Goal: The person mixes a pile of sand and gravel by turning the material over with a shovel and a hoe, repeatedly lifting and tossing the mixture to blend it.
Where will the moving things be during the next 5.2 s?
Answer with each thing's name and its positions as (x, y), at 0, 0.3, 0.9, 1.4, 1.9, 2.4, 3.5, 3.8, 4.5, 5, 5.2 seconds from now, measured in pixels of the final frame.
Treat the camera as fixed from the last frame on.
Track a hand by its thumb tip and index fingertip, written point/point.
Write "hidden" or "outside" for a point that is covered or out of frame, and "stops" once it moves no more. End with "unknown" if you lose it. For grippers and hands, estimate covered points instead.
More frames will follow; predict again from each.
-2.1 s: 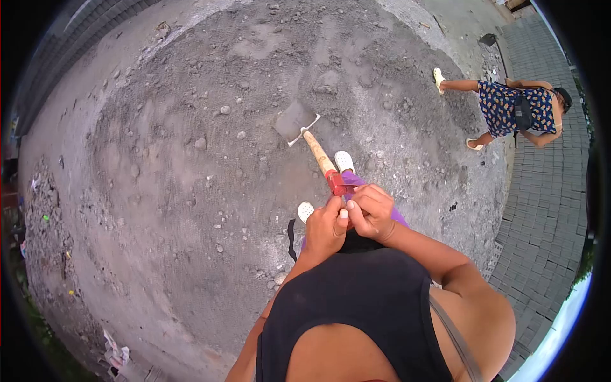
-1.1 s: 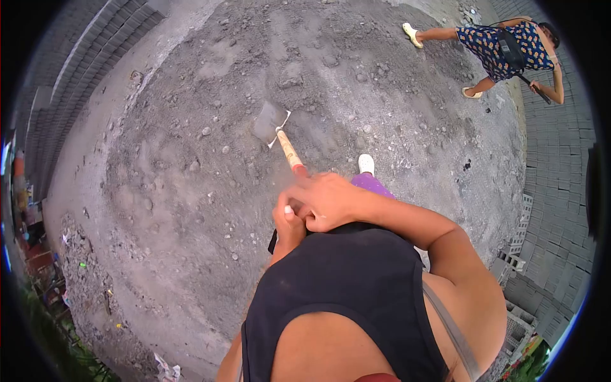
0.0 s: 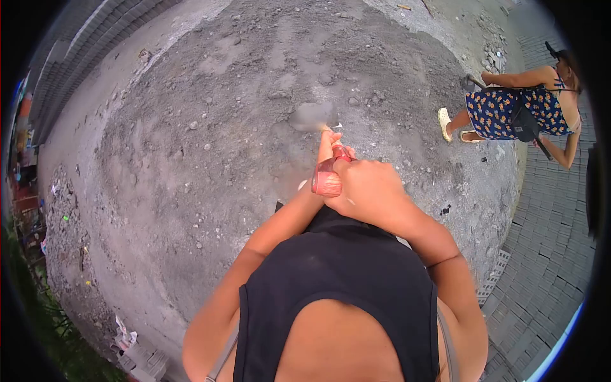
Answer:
shovel with wooden shaft and red D-grip: (330, 141) (354, 108) (344, 94) (353, 71) (370, 45) (361, 59) (383, 70) (378, 80) stops
left hand: (332, 127)/(339, 134) (355, 95)/(366, 106) (363, 109)/(368, 99) (354, 74)/(358, 84) (355, 51)/(362, 64) (341, 69)/(347, 80) (363, 101)/(358, 99) (354, 115)/(349, 111) (352, 119)/(350, 116) stops
right hand: (331, 192)/(345, 179) (340, 157)/(361, 147) (356, 111)/(362, 109) (345, 97)/(353, 93) (356, 77)/(359, 78) (343, 91)/(344, 89) (374, 114)/(373, 112) (394, 97)/(395, 100) (417, 153)/(416, 158) stops

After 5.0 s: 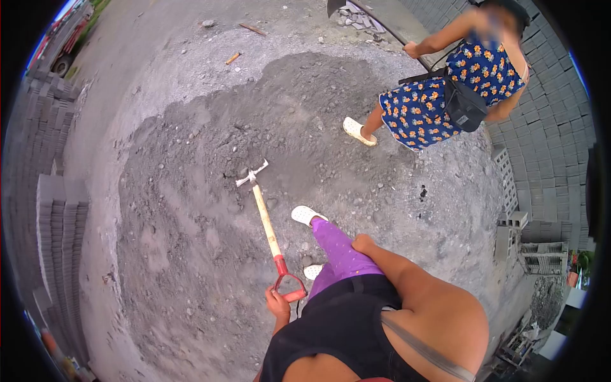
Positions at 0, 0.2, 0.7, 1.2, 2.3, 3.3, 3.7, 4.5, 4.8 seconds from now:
shovel with wooden shaft and red D-grip: (267, 223) (266, 221) (265, 222) (265, 221) (264, 223) (260, 215) (273, 230) (326, 315) (316, 335)
left hand: (274, 289)/(271, 284) (274, 288)/(272, 284) (275, 289)/(274, 285) (276, 289)/(275, 284) (273, 288)/(272, 285) (280, 305)/(285, 294) (287, 306)/(294, 298) (372, 347)/(377, 342) (393, 316)/(392, 308)
right hand: (353, 240)/(356, 240) (354, 238)/(357, 238) (353, 234)/(355, 235) (352, 234)/(355, 234) (349, 238)/(352, 236) (250, 196)/(259, 197) (256, 205)/(258, 205) (300, 298)/(301, 297) (301, 353)/(299, 351)

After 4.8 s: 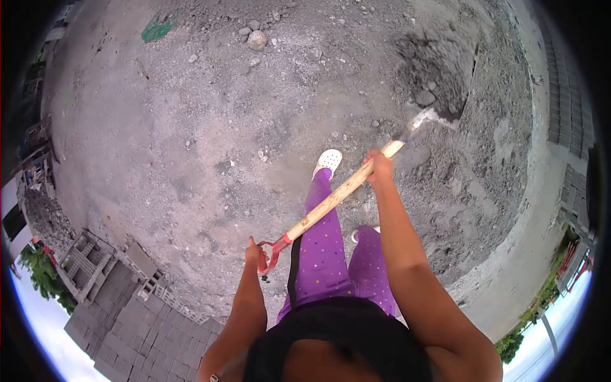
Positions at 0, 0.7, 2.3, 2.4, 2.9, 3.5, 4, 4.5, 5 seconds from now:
shovel with wooden shaft and red D-grip: (353, 181) (423, 204) (404, 359) (401, 358) (388, 352) (373, 344) (363, 348) (347, 373) (364, 377)
left hand: (249, 233)/(261, 243) (282, 198)/(293, 219) unknown
right hand: (370, 148)/(373, 150) (455, 180)/(454, 183) (383, 376)/(390, 359) unknown

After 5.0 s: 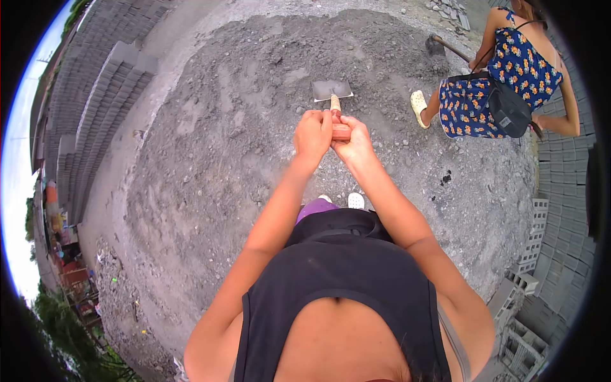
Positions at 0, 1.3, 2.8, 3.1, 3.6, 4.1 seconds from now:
shovel with wooden shaft and red D-grip: (336, 107) (294, 78) (291, 82) (268, 99) (271, 100) (290, 88)
left hand: (330, 110)/(325, 113) (290, 100)/(285, 106) (276, 91)/(282, 100) (245, 110)/(254, 121) (253, 120)/(259, 129) (285, 105)/(283, 114)
right hand: (344, 115)/(338, 114) (308, 104)/(301, 108) (297, 99)/(291, 102) (262, 118)/(256, 133) (269, 125)/(264, 137) (299, 111)/(295, 120)

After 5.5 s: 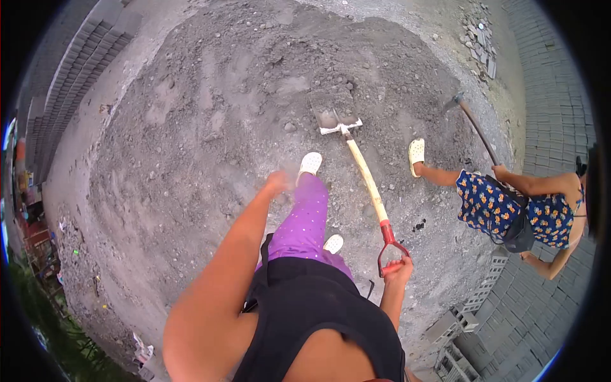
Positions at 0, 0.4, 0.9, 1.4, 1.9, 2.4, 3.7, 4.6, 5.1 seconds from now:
shovel with wooden shaft and red D-grip: (368, 180) (360, 146) (360, 166) (332, 193) (243, 321) (243, 334) (242, 189) (206, 186) (278, 168)
left hand: (287, 170)/(289, 176) (343, 129)/(337, 138) (336, 135)/(355, 146) (282, 170)/(304, 165) (196, 311)/(200, 311) (212, 327)/(214, 318) (243, 170)/(266, 172) (229, 210)/(230, 205) (323, 221)/(317, 215)
right hand: (403, 254)/(403, 256) (407, 241)/(410, 243) (396, 266)/(396, 267) (430, 258)/(434, 260) (316, 316)/(321, 316) (310, 338)/(315, 336) (262, 235)/(257, 242) (252, 193)/(239, 194) (328, 207)/(319, 206)

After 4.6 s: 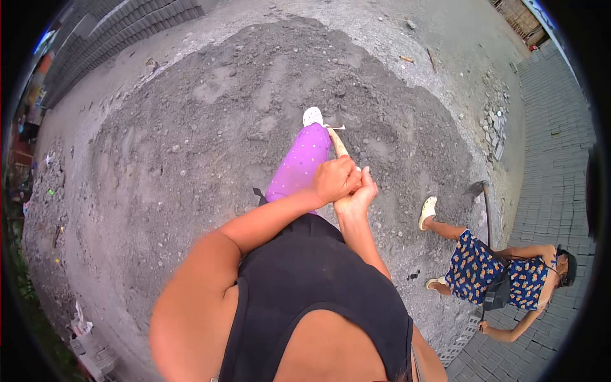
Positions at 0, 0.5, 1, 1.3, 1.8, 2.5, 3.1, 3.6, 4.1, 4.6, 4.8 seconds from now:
shovel with wooden shaft and red D-grip: (339, 146) (369, 166) (373, 152) (340, 163) (338, 177) (340, 175) (338, 189) (348, 167) (357, 144) (361, 174) (333, 208)
left hand: (366, 169)/(359, 168) (395, 218)/(388, 213) (376, 144)/(373, 152) (318, 165)/(322, 173) (333, 184)/(334, 191) (347, 208)/(342, 210) (252, 178)/(258, 188) (323, 140)/(320, 149) (331, 133)/(349, 142) (321, 153)/(339, 156) (279, 182)/(293, 182)
right hand: (377, 166)/(365, 164) (399, 208)/(392, 206) (382, 147)/(375, 143) (330, 167)/(328, 166) (347, 184)/(341, 182) (347, 212)/(344, 211) (346, 247)/(347, 246) (382, 238)/(383, 238) (404, 196)/(407, 197) (431, 236)/(435, 235) (420, 245)/(423, 245)

